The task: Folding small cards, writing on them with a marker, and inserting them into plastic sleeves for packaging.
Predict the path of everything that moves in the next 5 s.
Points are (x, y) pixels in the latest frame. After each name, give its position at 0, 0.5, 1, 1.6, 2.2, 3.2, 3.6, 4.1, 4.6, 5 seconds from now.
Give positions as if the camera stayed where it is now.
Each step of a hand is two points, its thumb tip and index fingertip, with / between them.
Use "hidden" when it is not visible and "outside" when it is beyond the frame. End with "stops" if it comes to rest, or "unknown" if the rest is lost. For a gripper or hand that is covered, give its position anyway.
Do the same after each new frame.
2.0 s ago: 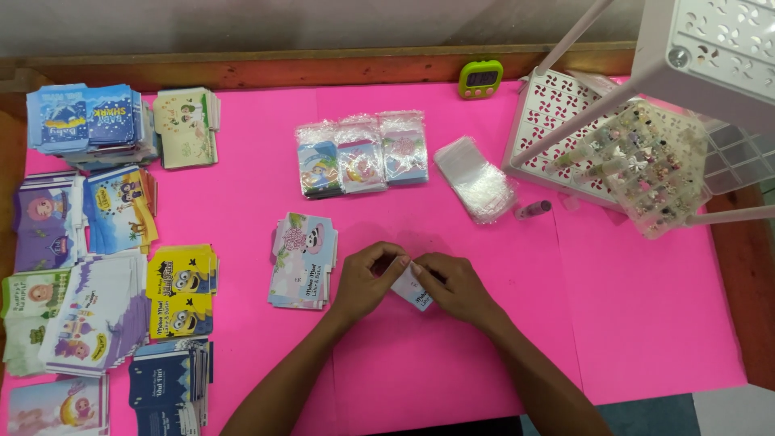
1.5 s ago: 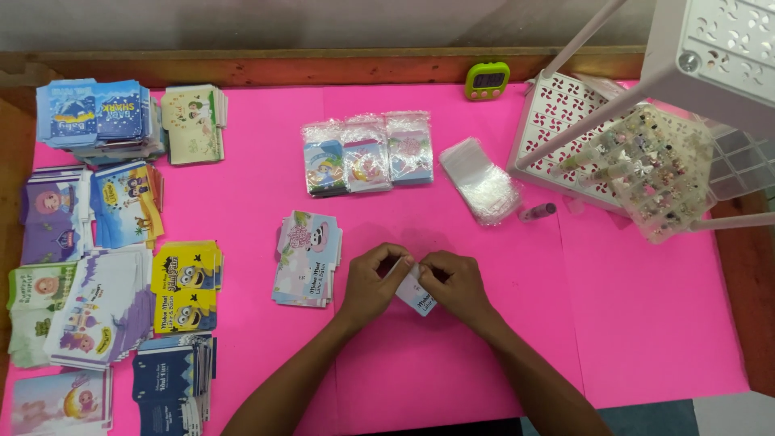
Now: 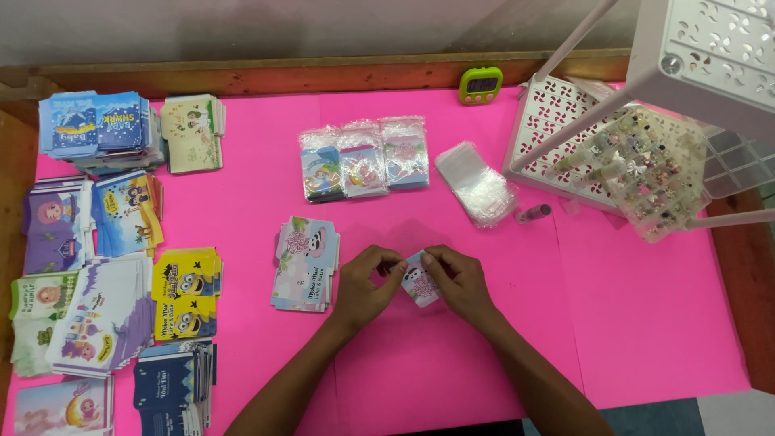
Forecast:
folded blue and pink panda card: (419, 279) (415, 295) (381, 258) (419, 245) (421, 245) (420, 253) (422, 256) (409, 253) (416, 256) (431, 239)
clear plastic sleeve: hidden hidden hidden hidden hidden (476, 184) (477, 184) (394, 240) (365, 243) (370, 242)
left hand: (407, 262)/(403, 262) (408, 266)/(410, 268) (353, 235)/(362, 241) (407, 255)/(402, 255) (409, 261)/(400, 244) (413, 271)/(410, 252) (406, 267)/(415, 259) (394, 256)/(383, 229) (375, 242)/(375, 226) (379, 241)/(379, 226)
right hand: (426, 257)/(416, 262) (414, 271)/(412, 275) (433, 261)/(429, 265) (413, 267)/(426, 235) (420, 266)/(431, 238) (457, 225)/(479, 199) (458, 225)/(484, 198) (401, 285)/(394, 260) (412, 269)/(420, 235) (445, 237)/(451, 225)

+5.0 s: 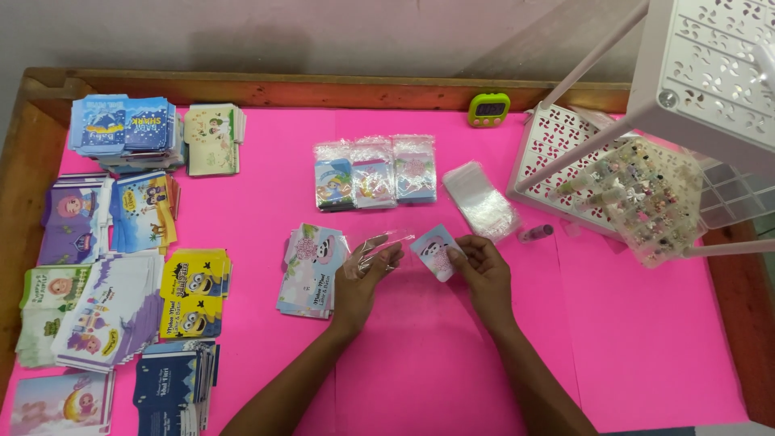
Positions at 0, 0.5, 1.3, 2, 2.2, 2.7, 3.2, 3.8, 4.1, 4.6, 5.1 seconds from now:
folded blue and pink panda card: (437, 252) (420, 271) (421, 265) (411, 260) (406, 263) (413, 256) (422, 259) (416, 255) (418, 254) (411, 259) (420, 265)
clear plastic sleeve: (379, 252) (386, 256) (384, 255) (389, 256) (401, 262) (418, 257) (427, 261) (424, 258) (425, 257) (420, 261) (427, 267)
left hand: (389, 251)/(388, 237) (394, 257)/(392, 241) (394, 252)/(391, 237) (398, 261)/(394, 241) (410, 270)/(401, 251) (397, 260)/(396, 253) (410, 271)/(401, 251) (398, 260)/(394, 250) (394, 259)/(392, 249) (414, 281)/(399, 242) (406, 265)/(405, 251)
right hand: (451, 251)/(458, 240) (430, 267)/(433, 253) (432, 263)/(437, 249) (435, 268)/(435, 251) (430, 272)/(433, 255) (438, 266)/(444, 248) (432, 268)/(440, 247) (437, 266)/(447, 249) (438, 267)/(447, 250) (434, 271)/(443, 252) (431, 274)/(439, 248)

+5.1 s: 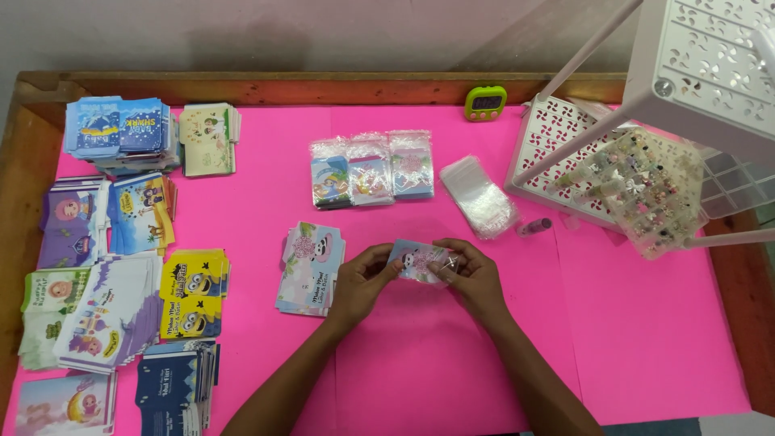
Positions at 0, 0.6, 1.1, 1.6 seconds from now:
folded blue and pink panda card: (418, 262) (421, 268) (421, 270) (388, 242)
clear plastic sleeve: (425, 263) (431, 272) (429, 272) (397, 237)
left hand: (403, 261)/(402, 247) (410, 271)/(408, 254) (409, 272)/(407, 257) (385, 255)/(371, 234)
right hand: (429, 271)/(437, 244) (420, 284)/(427, 247) (423, 280)/(426, 249) (445, 261)/(438, 243)

